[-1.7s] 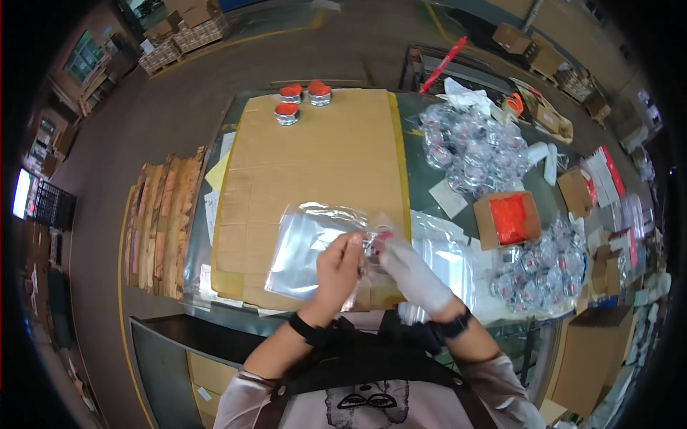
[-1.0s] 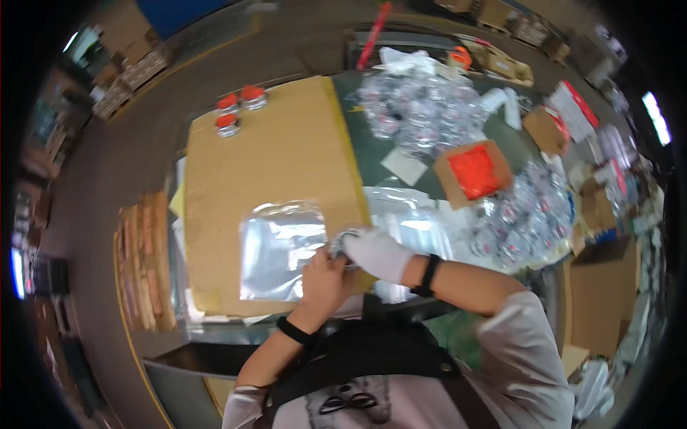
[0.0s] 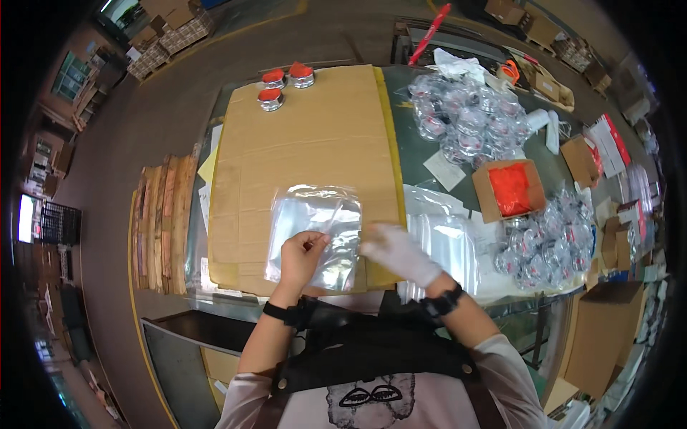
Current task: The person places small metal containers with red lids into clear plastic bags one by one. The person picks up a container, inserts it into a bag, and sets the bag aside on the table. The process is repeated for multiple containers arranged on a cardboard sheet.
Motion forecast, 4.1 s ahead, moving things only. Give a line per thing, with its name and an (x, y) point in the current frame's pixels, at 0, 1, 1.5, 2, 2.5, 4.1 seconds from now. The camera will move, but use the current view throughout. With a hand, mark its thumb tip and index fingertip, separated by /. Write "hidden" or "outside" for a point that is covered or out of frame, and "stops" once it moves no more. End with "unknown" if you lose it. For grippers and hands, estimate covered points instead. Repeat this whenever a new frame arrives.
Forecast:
metal piston with red insert: (269, 99) (290, 125) (343, 218) (381, 234) (377, 236) hidden
clear plastic bag: (320, 231) (288, 227) (338, 221) (381, 230) (375, 237) hidden
left hand: (325, 237)/(322, 239) (302, 225)/(305, 220) (362, 252)/(366, 236) (384, 261)/(385, 249) (386, 268)/(382, 256) (365, 226)/(360, 205)
right hand: (372, 242)/(377, 231) (299, 141)/(299, 135) (340, 223)/(347, 225) (400, 248)/(401, 237) (396, 243)/(392, 240) (363, 215)/(359, 219)

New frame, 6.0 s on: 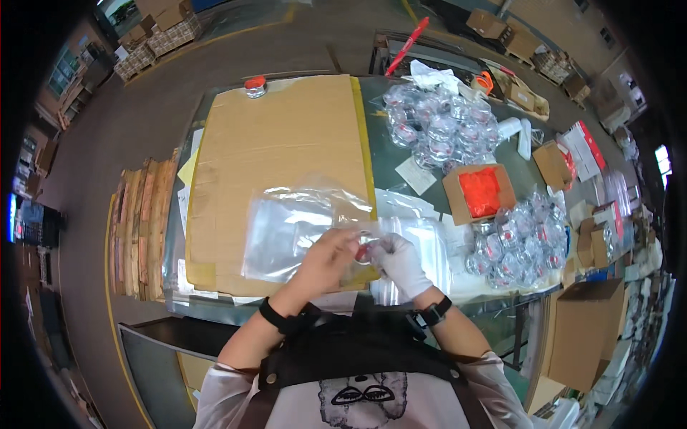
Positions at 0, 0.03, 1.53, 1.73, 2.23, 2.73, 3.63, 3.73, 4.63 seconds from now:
metal piston with red insert: (254, 87) (254, 87) (254, 87) (254, 87) (248, 91) (285, 210) (349, 250) (341, 245) (341, 247)
clear plastic bag: hidden hidden (318, 202) (300, 197) (173, 204) (295, 221) (347, 248) (340, 243) (337, 246)
left hand: (356, 245)/(358, 235) (355, 251)/(357, 241) (294, 217)/(287, 217) (297, 225)/(282, 207) (177, 226)/(181, 232) (288, 226)/(297, 229) (339, 269)/(338, 257) (338, 270)/(335, 258) (275, 221)/(276, 217)
right hand: (371, 262)/(379, 237) (370, 262)/(376, 239) (339, 223)/(341, 222) (296, 210)/(299, 211) (250, 92)/(254, 94) (289, 228)/(291, 204) (357, 264)/(353, 247) (357, 266)/(350, 253) (349, 260)/(348, 251)

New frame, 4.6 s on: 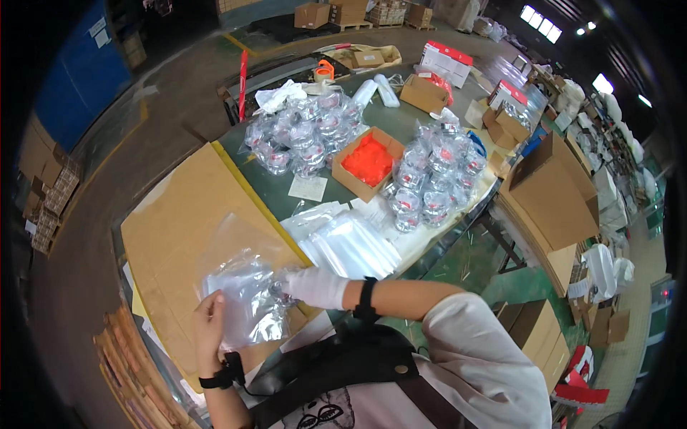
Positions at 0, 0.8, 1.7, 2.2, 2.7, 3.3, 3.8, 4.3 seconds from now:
metal piston with red insert: (283, 285) (344, 231) hidden hidden hidden hidden hidden hidden
clear plastic bag: (281, 286) (347, 230) hidden hidden hidden hidden hidden hidden
stack of clear plastic bags: (247, 300) (251, 289) (286, 286) (357, 253) (347, 242) stops
yellow-edged cardboard sheet: (209, 252) (209, 252) (209, 252) (209, 252) (218, 262) (361, 288) (475, 389) (367, 358)
left hand: (222, 299)/(223, 295) (225, 268)/(211, 262) (284, 307)/(279, 293) (248, 306)/(231, 302) (181, 341)/(182, 347) (279, 379)/(263, 369) (419, 393)/(399, 378) (303, 392)/(293, 390)
right hand: (298, 290)/(293, 285) (343, 239)/(340, 229) (308, 271)/(316, 244) (391, 235)/(394, 225) (298, 244)/(310, 236) (471, 340)/(466, 341) outside (435, 365)/(438, 367)

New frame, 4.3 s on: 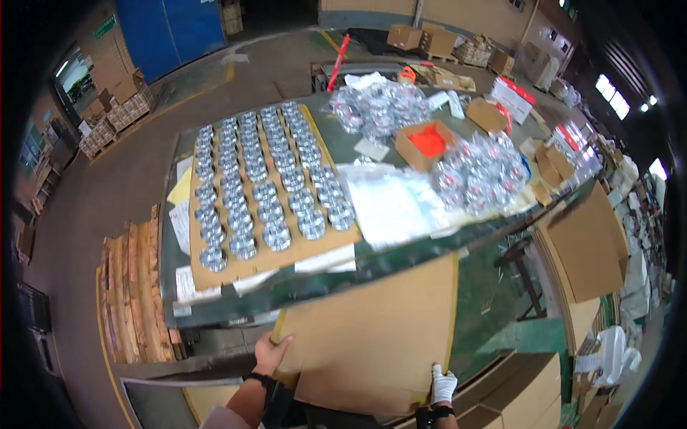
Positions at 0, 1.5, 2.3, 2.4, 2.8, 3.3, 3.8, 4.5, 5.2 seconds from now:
stack of clear plastic bags: (395, 204) (395, 204) (395, 204) (395, 204) (395, 204) (395, 204) (397, 200) (390, 195) (391, 158)
pile of bagged pistons: (480, 172) (484, 170) (481, 170) (485, 168) (492, 165) (501, 155) (495, 152) stops
cardboard box of red packets: (426, 144) (426, 144) (426, 144) (426, 144) (426, 144) (426, 144) (426, 144) (433, 142) (417, 155)
left hand: (293, 338)/(282, 335) (436, 168)/(419, 178) (428, 185)/(421, 193) (434, 183)/(428, 191) (446, 184)/(438, 190) (463, 174)/(448, 177) (391, 221)/(376, 204) (397, 244)/(390, 222) (397, 233)/(389, 217)
right hand: (435, 366)/(436, 372) (483, 229)/(477, 223) (438, 232)/(429, 222) (445, 231)/(435, 222) (463, 229)/(453, 222) (472, 220)/(462, 212) (414, 185)/(411, 176) (429, 156)/(432, 140) (421, 146)/(422, 145)

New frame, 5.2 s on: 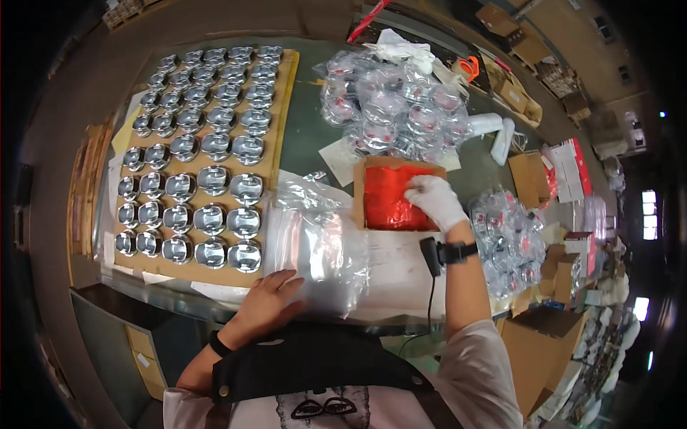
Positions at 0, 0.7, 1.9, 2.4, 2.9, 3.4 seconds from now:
bunch of red packets: hidden hidden hidden (401, 198) (442, 178) (330, 273)
left hand: (299, 305)/(301, 281) (309, 299)/(310, 276) (309, 300)/(311, 277) (310, 299)/(312, 277) (308, 284)/(311, 261) (326, 237)/(345, 246)
right hand: (409, 191)/(414, 186) (425, 199)/(435, 180) (405, 199)/(409, 188) (398, 215)/(408, 201) (440, 192)/(441, 187) (335, 285)/(327, 276)

